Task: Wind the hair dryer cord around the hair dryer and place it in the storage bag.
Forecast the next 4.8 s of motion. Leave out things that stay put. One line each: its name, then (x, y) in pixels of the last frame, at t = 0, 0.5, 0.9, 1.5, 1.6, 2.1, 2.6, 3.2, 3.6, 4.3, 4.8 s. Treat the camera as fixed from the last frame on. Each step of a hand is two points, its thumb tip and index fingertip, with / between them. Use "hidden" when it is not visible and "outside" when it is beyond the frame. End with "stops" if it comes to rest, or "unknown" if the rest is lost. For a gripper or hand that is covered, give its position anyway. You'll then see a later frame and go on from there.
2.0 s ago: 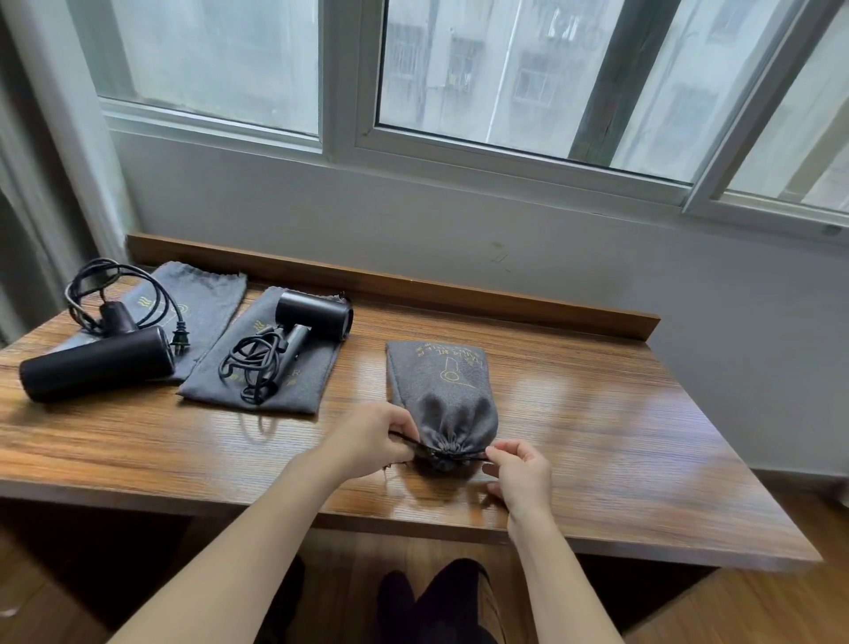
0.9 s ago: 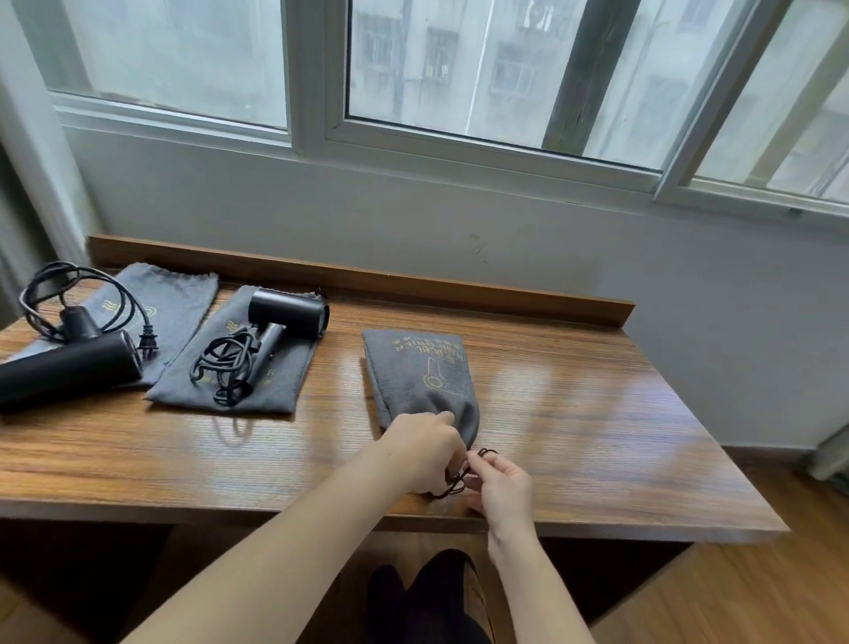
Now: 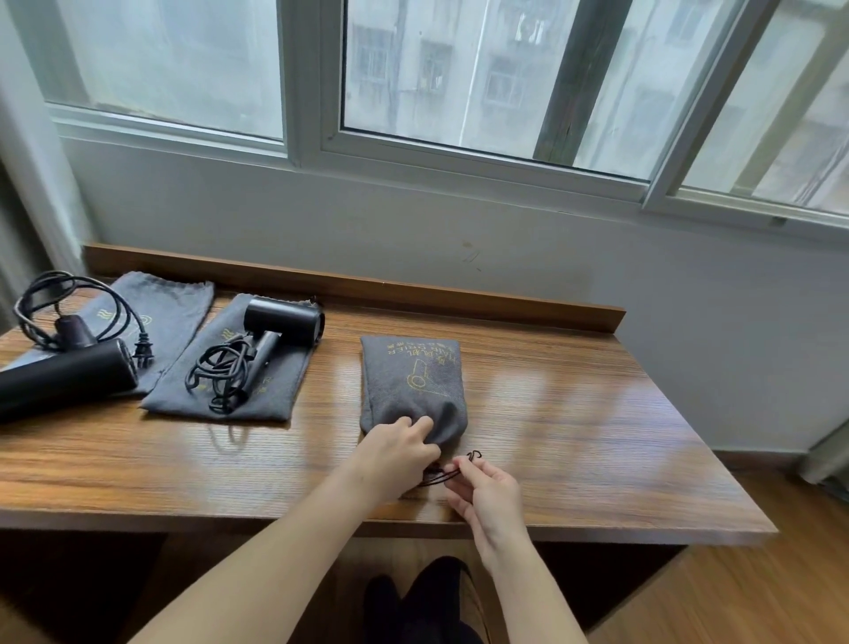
gray drawstring storage bag: (414, 392) (415, 385) (417, 384) (417, 383) (416, 380) (423, 377) (415, 387) stops
left hand: (398, 476)/(404, 476) (424, 433)/(425, 428) (439, 426)/(443, 413) (423, 420)/(424, 421) (418, 416)/(425, 415) (422, 410)/(429, 404) (405, 411)/(406, 421) (395, 436)/(388, 419) (408, 438)/(416, 432) (405, 439)/(413, 441) (424, 427)/(418, 447)
right hand: (456, 460)/(450, 463) (455, 446)/(444, 445) (455, 432)/(445, 430) (444, 418)/(441, 416) (434, 415)/(431, 415) (404, 438)/(399, 435) (422, 420)/(419, 433) (419, 422)/(412, 427) (424, 424)/(411, 429) (437, 456)/(412, 432) (416, 445)/(413, 435)

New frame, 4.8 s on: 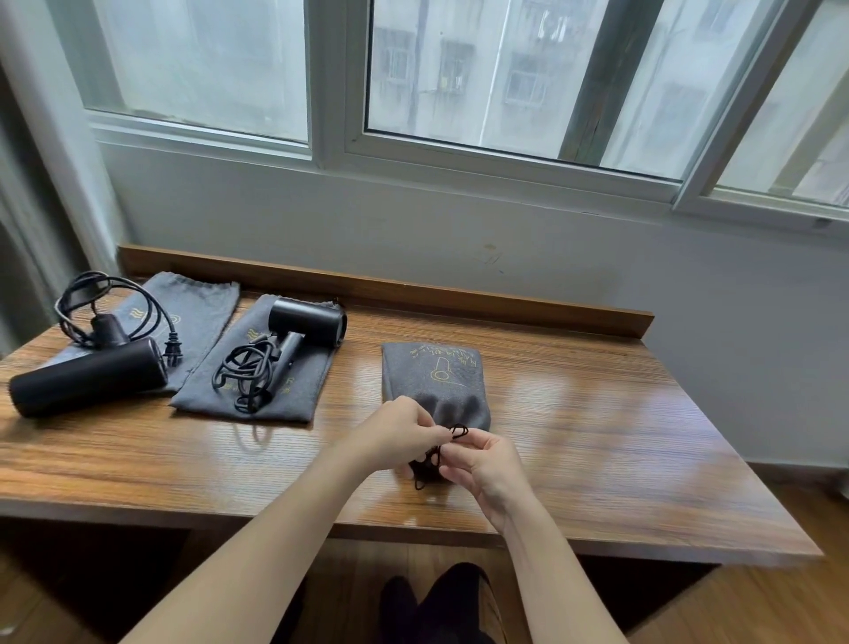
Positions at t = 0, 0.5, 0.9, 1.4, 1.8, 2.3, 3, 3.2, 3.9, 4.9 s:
gray drawstring storage bag: (436, 394) (437, 393) (437, 395) (435, 398) (434, 398) (435, 397) (435, 398) (435, 401) (437, 391) (417, 374)
left hand: (447, 433)/(441, 453) (445, 431)/(438, 425) (441, 428)/(438, 428) (420, 438)/(424, 434) (425, 457)/(430, 451) (429, 450)/(432, 448) (428, 457)/(423, 458) (409, 428)/(420, 404) (428, 445)/(437, 371) (432, 389)/(423, 344)
right hand: (438, 451)/(436, 440) (446, 455)/(440, 436) (442, 454)/(451, 437) (461, 444)/(458, 440) (451, 446)/(456, 442) (450, 450)/(449, 445) (467, 444)/(464, 457) (462, 413)/(489, 400) (471, 414)/(468, 389) (425, 381)/(448, 360)

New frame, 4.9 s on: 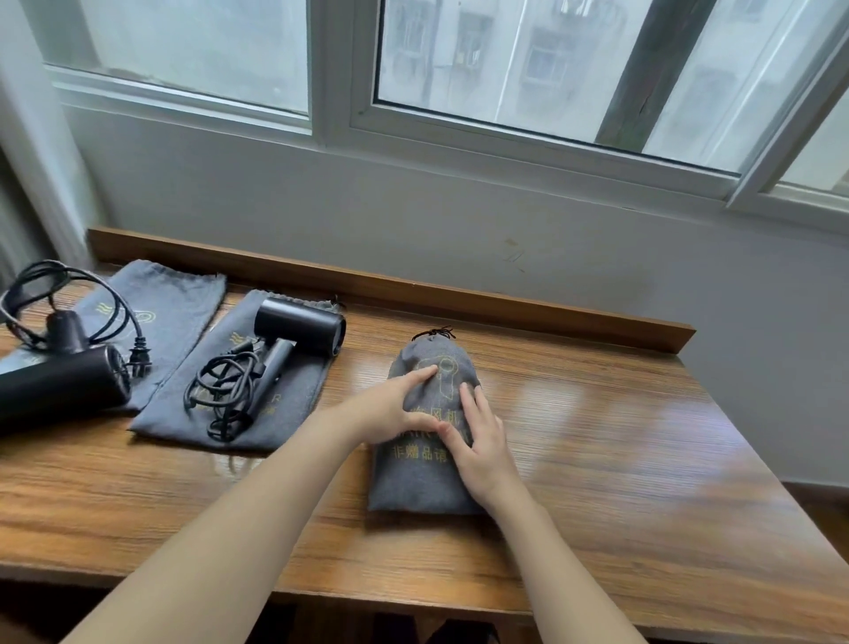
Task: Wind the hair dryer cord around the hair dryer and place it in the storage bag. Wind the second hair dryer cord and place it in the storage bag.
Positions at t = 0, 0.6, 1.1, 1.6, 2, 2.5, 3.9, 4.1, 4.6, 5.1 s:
gray drawstring storage bag: (428, 418) (418, 358) (417, 358) (420, 370) stops
black folding hair dryer with cord: (283, 349) (283, 349) (283, 349) (291, 332) (285, 349) (416, 372) (455, 442) (460, 437) (473, 450) (465, 450)
left hand: (444, 421)/(435, 362) (433, 361)/(429, 317) (430, 353)/(420, 316) (305, 364)/(296, 328) (268, 393)/(254, 372) (352, 415)/(372, 370) (408, 469)/(394, 444) (427, 464)/(404, 448) (424, 467)/(410, 439) (433, 463)/(419, 445)
right hand: (436, 414)/(463, 382) (432, 357)/(452, 334) (428, 354)/(452, 331) (336, 452)/(365, 405) (336, 432)/(354, 404) (421, 384)/(480, 372) (474, 461)/(508, 429) (475, 457)/(510, 433) (484, 470)/(505, 427) (475, 459)/(506, 434)

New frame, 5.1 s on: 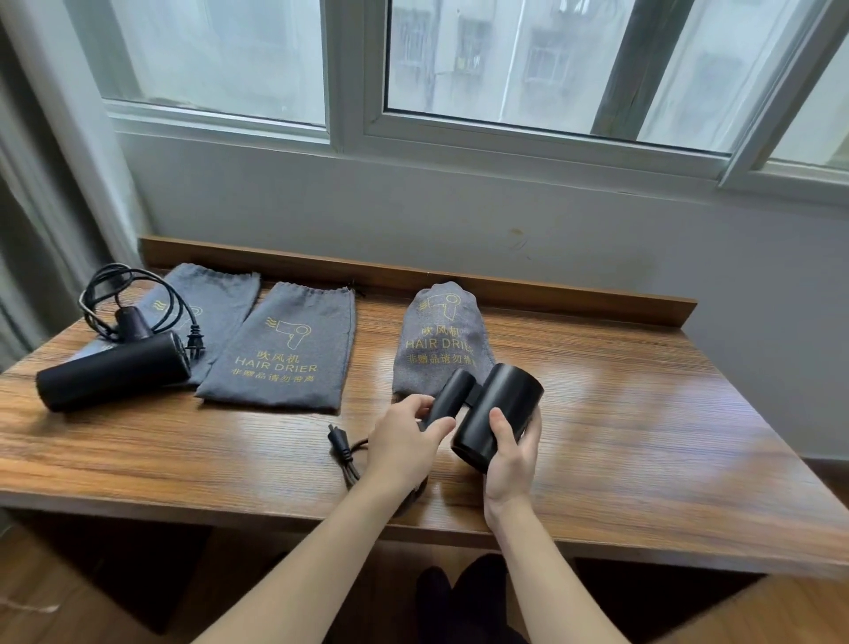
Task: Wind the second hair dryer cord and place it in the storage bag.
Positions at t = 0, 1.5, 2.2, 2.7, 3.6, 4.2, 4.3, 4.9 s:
black folding hair dryer with cord: (480, 409) (494, 413) (493, 407) (454, 444) (466, 446) (465, 449) (463, 449) (460, 442)
left hand: (452, 413)/(440, 401) (381, 355)/(387, 372) (405, 379)/(406, 359) (400, 406)/(409, 386) (396, 373)/(399, 380) (362, 355)/(356, 337) (326, 329)/(320, 313) (385, 413)/(376, 411)
right hand: (488, 409)/(516, 390) (409, 414)/(420, 433) (444, 405)/(431, 402) (447, 387)/(434, 375) (418, 395)/(412, 365) (434, 397)/(431, 397) (449, 388)/(446, 390) (478, 364)/(463, 363)

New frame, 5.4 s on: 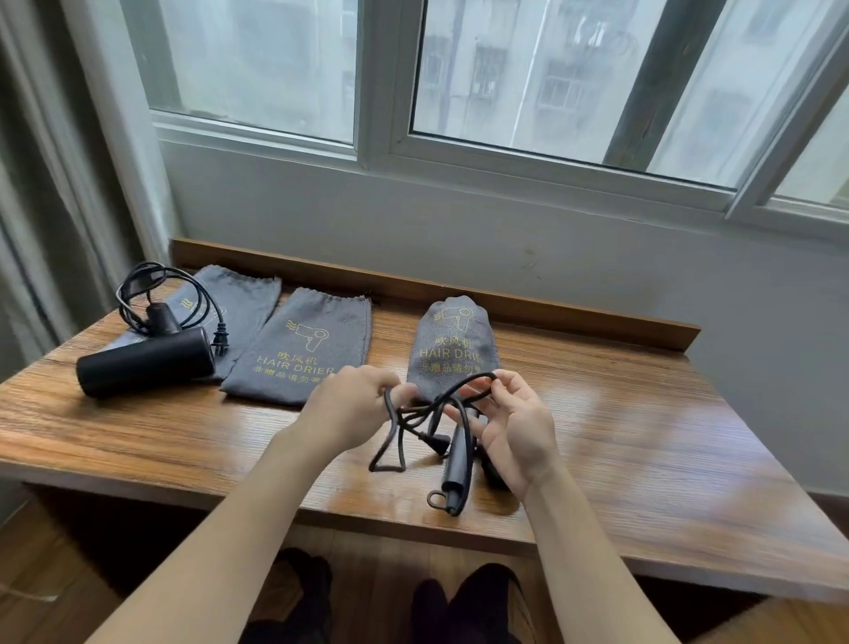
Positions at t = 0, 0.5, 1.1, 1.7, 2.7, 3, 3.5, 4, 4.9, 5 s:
left hand: (415, 382)/(394, 410) (405, 344)/(365, 389) (389, 356)/(392, 379) (397, 350)/(402, 362) (414, 398)/(405, 368) (425, 405)/(426, 387) (402, 444)/(416, 396) (404, 419)/(406, 397) (365, 446)/(417, 408) (371, 447)/(405, 417)
right hand: (491, 381)/(480, 376) (465, 383)/(445, 412) (475, 435)/(452, 400) (502, 372)/(500, 382) (486, 408)/(490, 403) (447, 377)/(436, 388) (527, 366)/(503, 363) (437, 425)/(426, 405) (529, 380)/(518, 373) (535, 381)/(528, 369)

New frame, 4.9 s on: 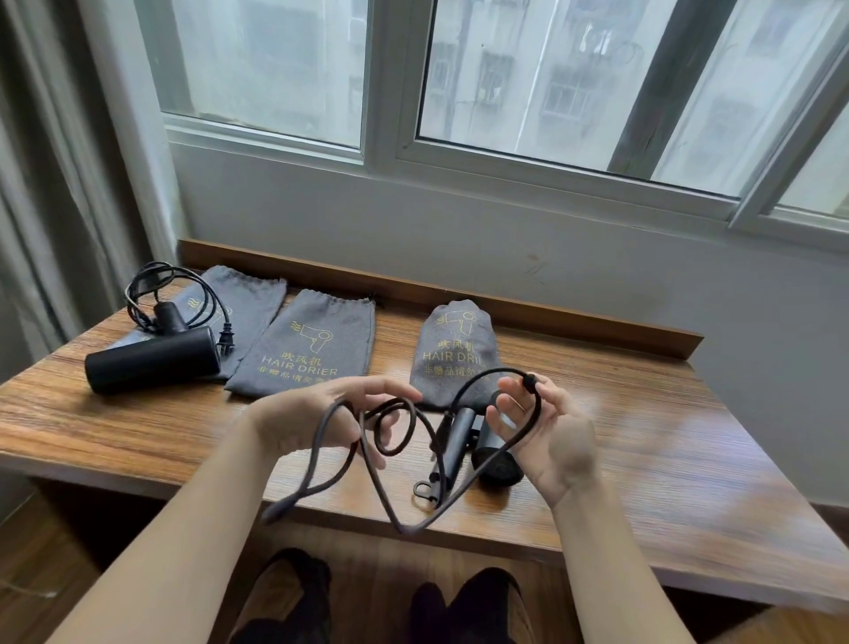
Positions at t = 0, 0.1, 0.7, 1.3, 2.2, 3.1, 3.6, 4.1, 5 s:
black folding hair dryer with cord: (480, 441) (482, 441) (484, 429) (509, 418) (514, 411) (516, 412) (461, 443) (468, 436) (473, 433)
left hand: (369, 445)/(420, 410) (374, 446)/(408, 418) (388, 366)/(385, 337) (412, 401)/(439, 364) (453, 410)/(447, 404) (440, 356)/(421, 351) (404, 447)/(405, 453) (419, 384)/(425, 383) (383, 434)/(401, 390)
right hand: (532, 384)/(521, 376) (537, 385)/(531, 373) (488, 500)/(450, 493) (435, 399)/(418, 400) (454, 384)/(454, 392) (430, 419)/(420, 377) (470, 389)/(479, 372) (463, 389)/(474, 338) (497, 341)/(476, 346)

